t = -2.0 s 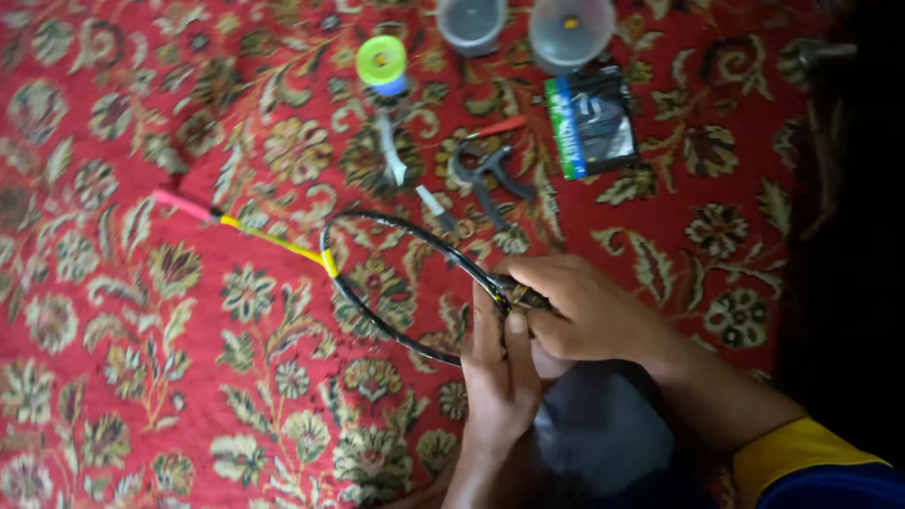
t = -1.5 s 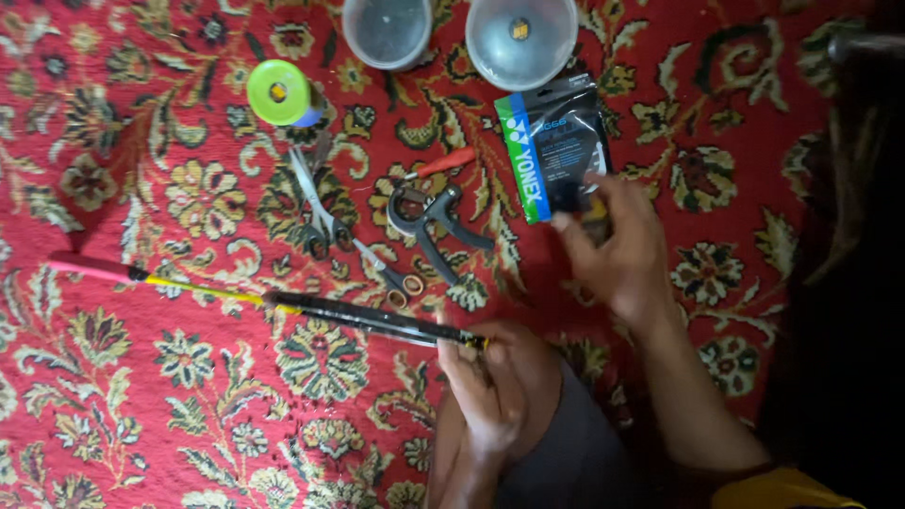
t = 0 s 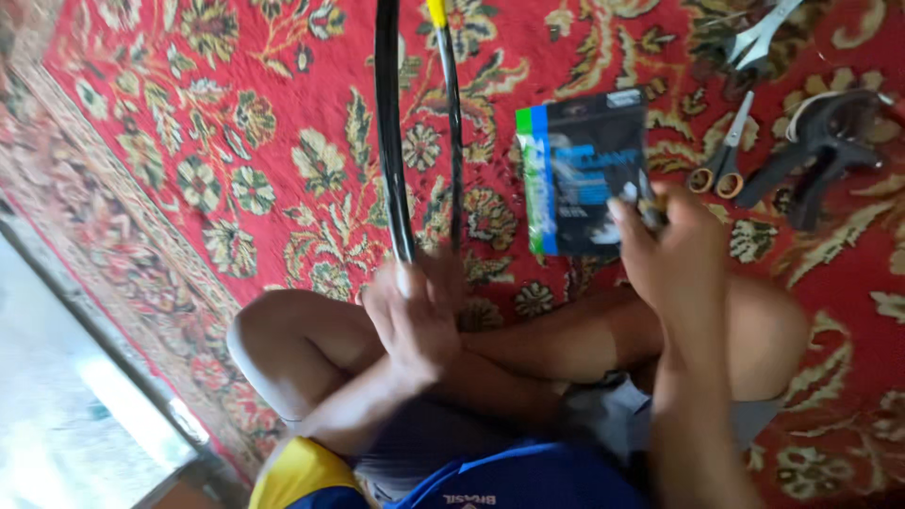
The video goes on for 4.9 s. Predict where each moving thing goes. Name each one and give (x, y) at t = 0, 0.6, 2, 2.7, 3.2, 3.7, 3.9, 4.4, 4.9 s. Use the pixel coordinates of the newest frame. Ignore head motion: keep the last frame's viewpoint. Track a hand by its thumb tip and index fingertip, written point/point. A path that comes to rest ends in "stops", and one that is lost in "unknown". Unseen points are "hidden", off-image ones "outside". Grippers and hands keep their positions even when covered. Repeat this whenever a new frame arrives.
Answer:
yellow and black badminton racket: (417, 99) (464, 69) (440, 85) (443, 78) (442, 73) (443, 77) (444, 80) (458, 79) (470, 93)
small yellow and black cutting tool: (651, 206) (660, 190) (553, 249) (544, 255) (540, 253) (538, 251) (537, 253) (553, 251) (571, 208)
Yonex string packet: (583, 174) (600, 155) (579, 167) stops
left hand: (409, 265)/(440, 294) (459, 238)/(482, 222) (495, 272)/(487, 223) (504, 258)/(493, 220) (505, 251)/(492, 221) (507, 253)/(492, 226) (507, 255)/(494, 231) (510, 259)/(497, 229) (498, 262)/(494, 216)
right hand: (611, 209)/(639, 199) (634, 191)/(650, 181) (580, 246)/(532, 217) (567, 262)/(527, 223) (556, 272)/(524, 223) (556, 261)/(521, 222) (536, 253)/(520, 224) (536, 269)/(522, 258) (540, 224)/(538, 192)

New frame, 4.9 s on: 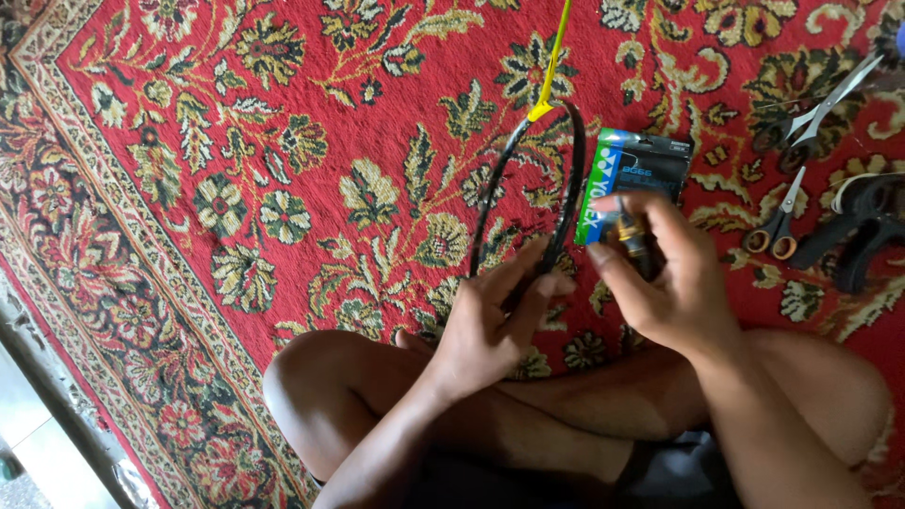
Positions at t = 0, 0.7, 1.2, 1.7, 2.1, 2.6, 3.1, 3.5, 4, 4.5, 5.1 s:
yellow and black badminton racket: (540, 109) (576, 88) (533, 145) (520, 169) (520, 162) (514, 154) (512, 150) (512, 148) (552, 166) (494, 143) (508, 147)
small yellow and black cutting tool: (632, 238) (692, 218) (709, 265) (708, 282) (757, 282) (658, 250) (657, 245) (653, 243) (645, 243) (656, 238) (645, 246)
left hand: (548, 286)/(547, 237) (535, 252)/(545, 222) (521, 208)/(492, 175) (610, 197)/(499, 109) (609, 190)/(484, 98) (596, 181)/(475, 105) (596, 168)/(476, 91) (594, 166)/(476, 91) (623, 186)/(532, 106) (554, 146)/(458, 89) (594, 172)/(468, 93)
right hand: (596, 251)/(598, 217) (642, 232)/(636, 178) (660, 295)/(642, 265) (661, 295)/(648, 252) (753, 287)/(756, 230) (689, 263)/(652, 212) (684, 257)/(647, 205) (679, 255)/(641, 204) (670, 243)/(634, 198) (677, 249)/(642, 194) (670, 258)/(633, 202)

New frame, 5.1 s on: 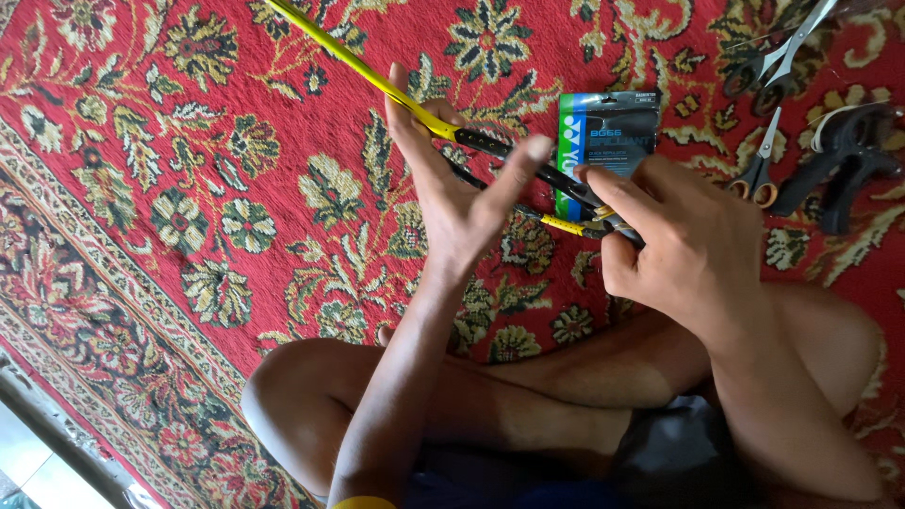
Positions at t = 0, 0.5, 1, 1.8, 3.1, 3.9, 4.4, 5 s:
yellow and black badminton racket: (444, 129) (467, 139) (462, 136) (473, 141) (468, 141) (468, 143) (467, 144) (476, 148)
small yellow and black cutting tool: (608, 216) (616, 208) (615, 213) (620, 217) (621, 204) (610, 204) (636, 196) (622, 209)
left hand: (540, 145)/(391, 73) (564, 150)/(417, 100) (548, 145)/(408, 76) (565, 151)/(426, 79) (553, 146)/(418, 81) (558, 151)/(423, 83) (559, 157)/(421, 93) (548, 152)/(435, 85)
right hand: (636, 227)/(589, 171) (632, 213)/(600, 167) (640, 224)/(595, 166) (645, 220)/(590, 168) (648, 209)/(596, 160) (622, 206)/(587, 162) (632, 200)/(619, 181) (646, 215)/(598, 160)

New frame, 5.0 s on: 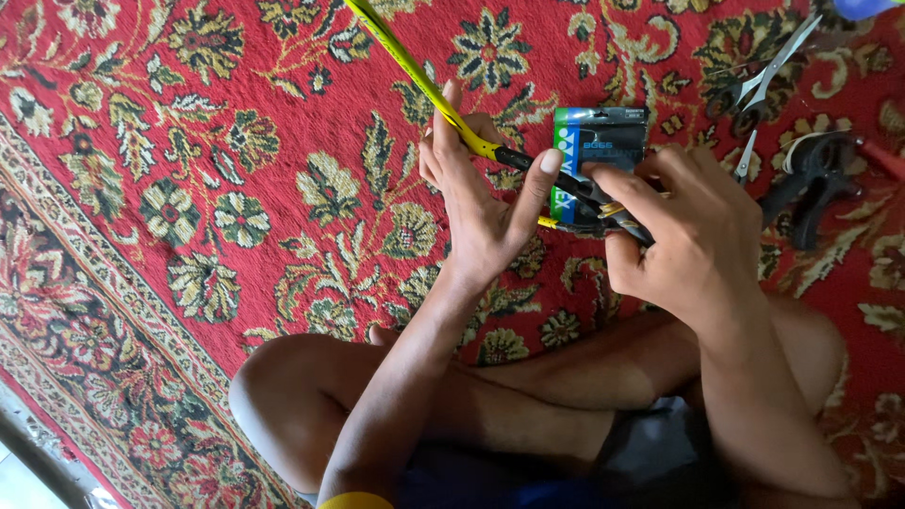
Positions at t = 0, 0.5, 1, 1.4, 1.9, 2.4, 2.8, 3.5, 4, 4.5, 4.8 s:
yellow and black badminton racket: (484, 147) (489, 149) (486, 149) (484, 149) (492, 153) (497, 151) (500, 153) (504, 154) (507, 154) stops
left hand: (550, 155)/(449, 86) (558, 161)/(457, 91) (555, 158)/(456, 92) (555, 156)/(451, 89) (559, 163)/(462, 95) (563, 164)/(477, 94) (564, 168)/(475, 91) (544, 163)/(486, 95) (549, 163)/(492, 97) (552, 160)/(488, 89) (557, 159)/(491, 86)
right hand: (637, 219)/(595, 165) (642, 224)/(594, 173) (623, 216)/(587, 172) (633, 218)/(587, 164) (630, 226)/(594, 174) (625, 211)/(589, 170) (614, 212)/(590, 178) (654, 226)/(603, 173) (652, 224)/(604, 170) (639, 213)/(592, 171) (632, 210)/(589, 174)

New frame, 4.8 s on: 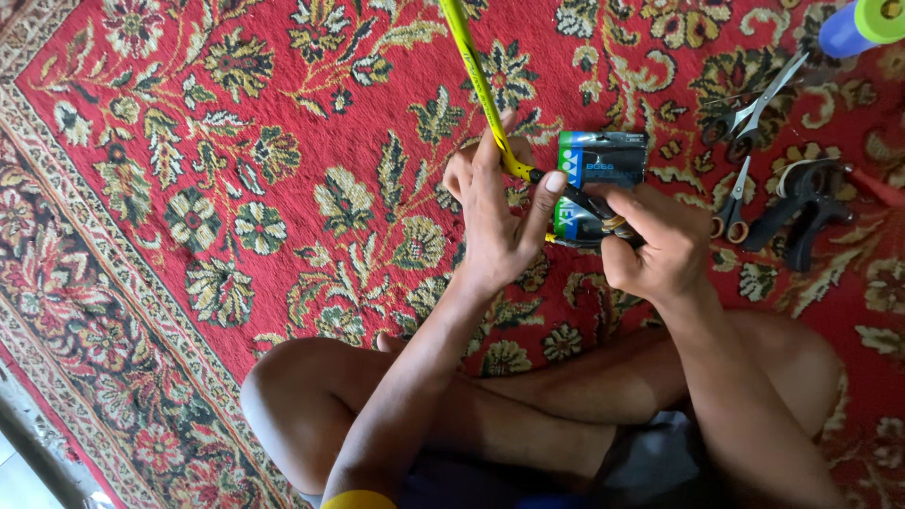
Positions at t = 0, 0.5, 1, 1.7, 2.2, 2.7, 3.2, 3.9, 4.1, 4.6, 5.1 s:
yellow and black badminton racket: (518, 168) (518, 173) (512, 169) (503, 169) (630, 126) (654, 125) (642, 99) (530, 200) (518, 203) (488, 199) (493, 192)
small yellow and black cutting tool: (614, 222) (618, 229) (610, 228) (638, 219) (755, 200) (778, 214) (705, 275) (663, 251) (651, 253) (663, 251) (605, 242)
left hand: (557, 177)/(499, 111) (558, 184)/(511, 121) (555, 179)/(499, 110) (566, 183)/(481, 108) (535, 224)/(550, 197) (539, 248)/(582, 202) (622, 254)/(632, 194) (502, 166)/(542, 157) (496, 169)/(536, 165) (456, 146)/(496, 195) (470, 143)/(495, 186)
right hand: (626, 225)/(586, 191) (641, 242)/(606, 192) (617, 228)/(582, 196) (605, 223)/(615, 166) (706, 175)/(735, 167) (735, 182)/(779, 131) (647, 252)/(667, 218) (612, 240)/(625, 216) (597, 238)/(610, 220) (617, 244)/(635, 205) (627, 264)/(594, 206)

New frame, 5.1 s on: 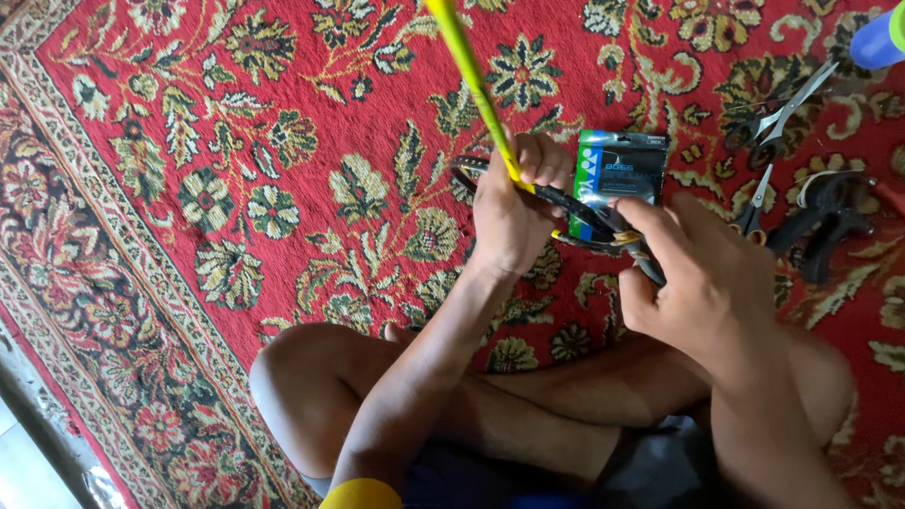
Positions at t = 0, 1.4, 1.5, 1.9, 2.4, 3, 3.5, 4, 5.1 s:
yellow and black badminton racket: (522, 184) (551, 188) (550, 187) (552, 187) (548, 185) (533, 176) (523, 173) stops
small yellow and black cutting tool: (631, 242) (640, 236) (636, 236) (638, 236) (632, 230) (648, 221) (634, 227) stops
left hand: (503, 133)/(524, 178) (532, 138)/(559, 185) (532, 136)/(559, 184) (534, 136)/(561, 185) (526, 138)/(557, 185) (509, 131)/(543, 170) (499, 128)/(530, 168) (502, 132)/(532, 172) (502, 134)/(534, 177)
right hand: (652, 265)/(622, 205) (673, 245)/(624, 196) (666, 247)/(617, 190) (669, 245)/(619, 191) (655, 236)/(608, 184) (659, 223)/(621, 182) (661, 242)/(608, 181) stops

